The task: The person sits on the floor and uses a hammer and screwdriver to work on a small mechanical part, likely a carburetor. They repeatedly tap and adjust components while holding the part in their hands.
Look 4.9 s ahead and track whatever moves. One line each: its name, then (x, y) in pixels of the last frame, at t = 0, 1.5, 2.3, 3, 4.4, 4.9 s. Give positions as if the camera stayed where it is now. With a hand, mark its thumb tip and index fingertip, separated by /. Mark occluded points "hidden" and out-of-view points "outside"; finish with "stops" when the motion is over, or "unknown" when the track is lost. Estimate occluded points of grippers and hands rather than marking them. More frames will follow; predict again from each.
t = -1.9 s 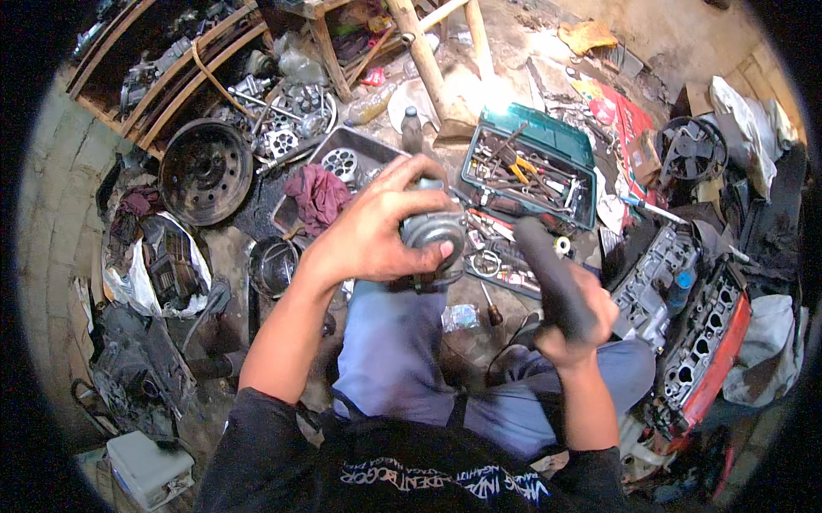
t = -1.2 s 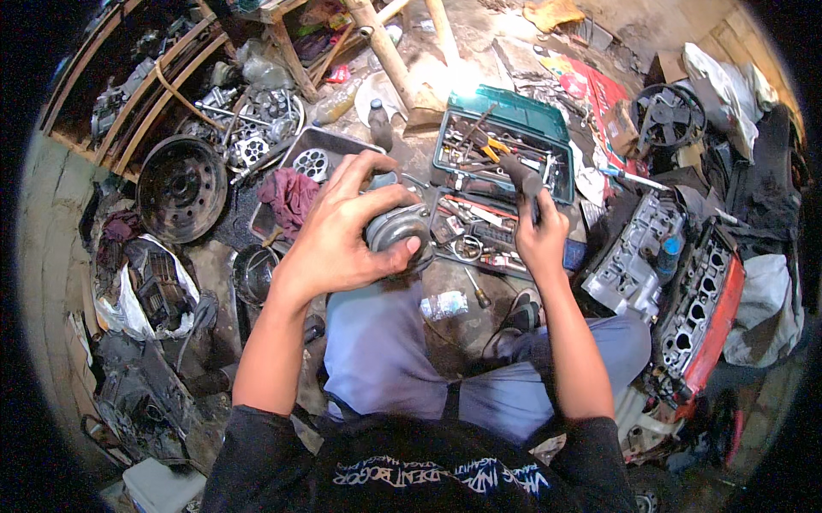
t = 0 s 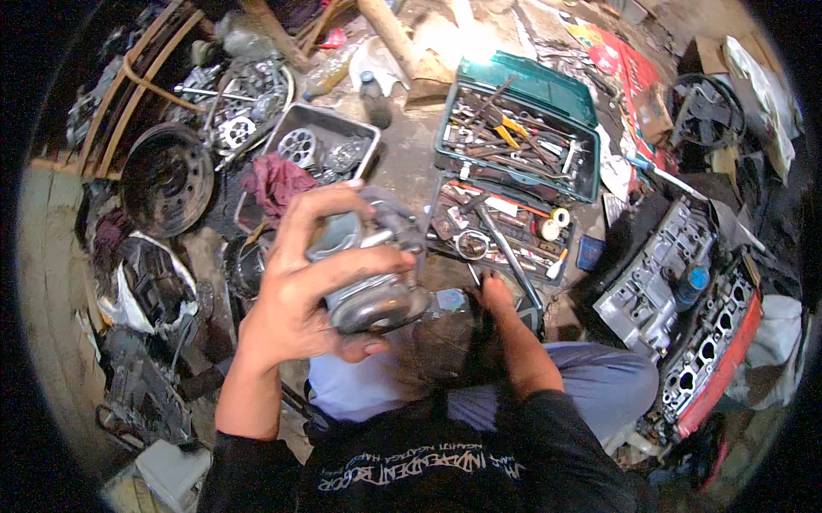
gray metal carburetor: (370, 269) (380, 314) (385, 317) (393, 304) (413, 295) (409, 317)
black and yellow handled screwdriver: (478, 281) (435, 427) (437, 435) (467, 400) (451, 355) (469, 415)
left hand: (393, 344)/(400, 259) (394, 271)/(396, 255) (396, 272)/(397, 255) (400, 334)/(405, 283) (417, 307)/(415, 265) (403, 343)/(416, 285)
right hand: (478, 288)/(485, 275) (453, 415)/(452, 343) (466, 414)/(440, 341) (488, 356)/(456, 306) (512, 347)/(472, 295) (511, 381)/(480, 319)

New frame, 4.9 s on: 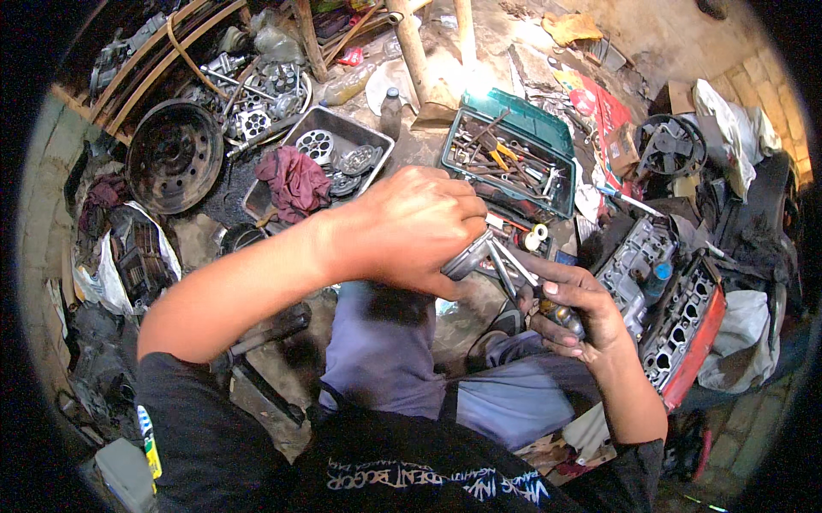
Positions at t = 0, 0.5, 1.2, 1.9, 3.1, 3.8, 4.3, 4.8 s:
gray metal carburetor: (465, 254) (455, 241) (459, 251) (462, 234) (454, 246) (456, 250) (457, 245) (462, 239)
black and yellow handled screwdriver: (539, 292) (531, 266) (525, 249) (526, 236) (535, 284) (527, 254) (520, 246) (546, 263)
left hand: (456, 279)/(473, 227) (435, 277)/(463, 216) (427, 283)/(462, 218) (433, 269)/(456, 209) (442, 278)/(478, 221) (430, 285)/(467, 217) (434, 275)/(462, 213) (465, 273)/(486, 211)
right hand: (551, 288)/(514, 260) (533, 267)/(501, 240) (529, 256)/(507, 239) (539, 269)/(505, 213) (528, 272)/(496, 247) (530, 258)/(502, 238) (549, 277)/(505, 229) (553, 280)/(519, 231)

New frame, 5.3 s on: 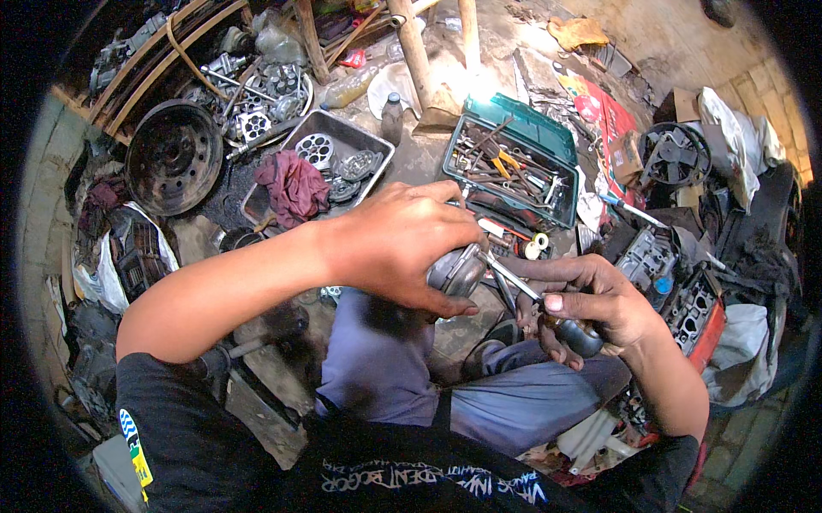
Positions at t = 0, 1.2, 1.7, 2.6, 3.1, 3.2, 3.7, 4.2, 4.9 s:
gray metal carburetor: (456, 267) (460, 276) (463, 274) (465, 266) (469, 258) (468, 243) (444, 239) (451, 254) (461, 253)
dark steel hammer: (502, 287) (502, 287) (502, 287) (502, 287) (502, 287) (502, 287) (502, 287) (502, 287) (516, 256)
black and yellow handled screwdriver: (541, 301) (530, 292) (521, 277) (522, 268) (523, 254) (523, 246) (562, 220) (479, 287) (468, 297)
left hand: (452, 296)/(479, 244) (454, 303)/(473, 249) (456, 300)/(466, 249) (457, 294)/(473, 244) (466, 284)/(474, 233) (473, 272)/(484, 219) (449, 256)/(463, 220) (463, 230)/(463, 228) (451, 296)/(491, 237)
right hand: (550, 303)/(507, 273) (537, 298)/(508, 280) (551, 298)/(514, 261) (553, 303)/(512, 254) (557, 299)/(515, 239) (554, 293)/(515, 231) (561, 228)/(554, 187) (475, 289)/(482, 282) (483, 284)/(503, 278)

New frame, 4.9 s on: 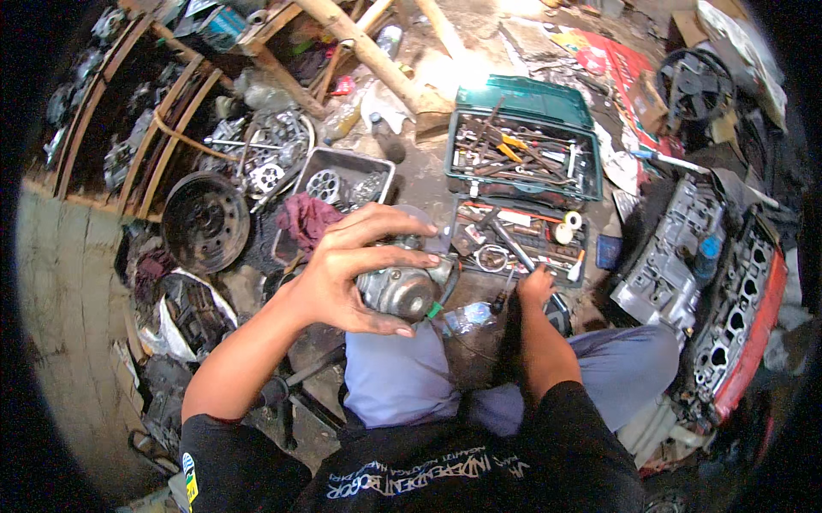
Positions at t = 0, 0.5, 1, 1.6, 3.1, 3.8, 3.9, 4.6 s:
gray metal carburetor: (405, 280) (385, 290) (364, 307) (360, 296) (374, 309) (372, 313) (373, 313) (373, 299)
dark steel hammer: (518, 253) (491, 279) (615, 298) (557, 486) (362, 443) (344, 424) (343, 428) (499, 409)
left hand: (408, 322)/(431, 257) (398, 324)/(395, 261) (366, 327)/(368, 275) (345, 311)/(357, 259) (308, 265)/(375, 256) (300, 279)/(379, 255) (296, 276)/(379, 256) (298, 242)/(383, 253)
right hand: (522, 277)/(542, 267) (502, 275)/(514, 271) (604, 212)/(590, 213) (621, 276)/(563, 281) (459, 350)/(459, 328) (468, 337)/(463, 312) (473, 331)/(473, 302) (609, 286)/(554, 256)

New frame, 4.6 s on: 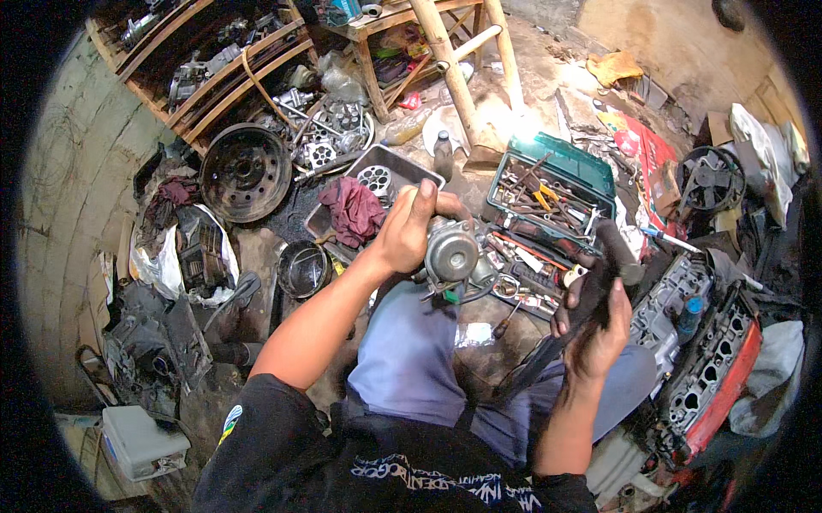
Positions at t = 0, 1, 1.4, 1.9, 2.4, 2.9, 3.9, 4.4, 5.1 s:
gray metal carburetor: (455, 254) (456, 258) (454, 262) (447, 262) (448, 259) (445, 258) (441, 258) (435, 259) (428, 236)
dark steel hammer: (593, 289) (559, 277) (523, 269) (548, 291) (510, 270) (536, 270) (521, 269) (549, 262) (556, 262)
left hand: (426, 182)/(464, 226) (433, 186)/(465, 226) (435, 196)/(465, 228) (423, 198)/(458, 234) (415, 187)/(460, 228) (421, 183)/(460, 230) (416, 186)/(456, 230) (395, 183)/(449, 230) (343, 182)/(435, 210)
right hand: (628, 279)/(590, 258) (558, 293)/(561, 255) (527, 286)/(524, 251) (532, 297)/(540, 259) (521, 293)/(524, 240) (534, 289)/(543, 239) (518, 287)/(524, 238) (539, 275)/(546, 244) (545, 277)/(554, 258)

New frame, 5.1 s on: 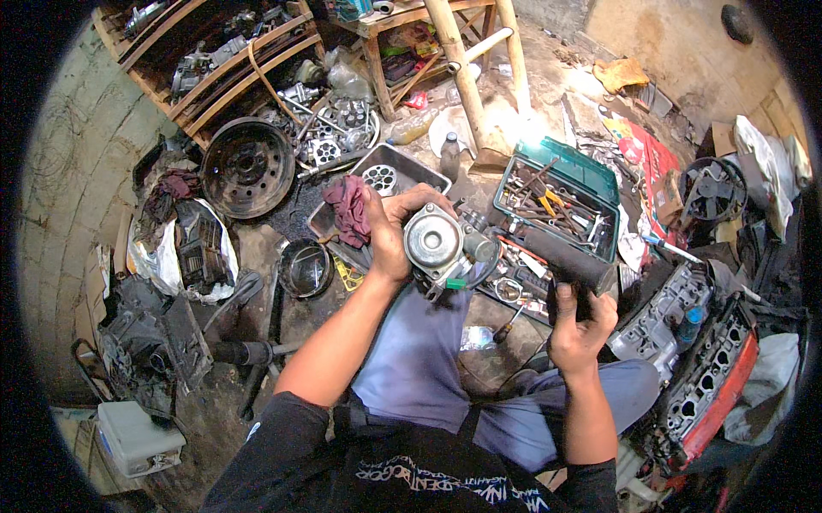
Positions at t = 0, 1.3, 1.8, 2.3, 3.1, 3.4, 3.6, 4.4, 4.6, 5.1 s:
gray metal carburetor: (443, 244) (450, 269) (456, 266) (430, 232) (490, 233) (512, 234) (524, 209) (529, 250) (533, 250) (530, 259)
dark steel hammer: (569, 273) (523, 285) (551, 301) (596, 273) (615, 282) (627, 286) (629, 280) (583, 264) (595, 266) (578, 259)
left hand: (358, 186)/(449, 217) (432, 237)/(459, 240) (429, 229)/(461, 239) (386, 179)/(433, 191) (452, 177)/(504, 189) (485, 176)/(525, 187) (502, 158)/(547, 178) (539, 271)/(537, 225) stops
right hand: (558, 287)/(568, 269) (531, 308)/(536, 264) (538, 307)/(548, 267) (590, 285)/(604, 272) (615, 289)/(619, 279) (624, 296)/(629, 286) (620, 291)/(627, 278) (576, 276)/(580, 261) (582, 272)/(588, 259) (576, 269)/(579, 262)

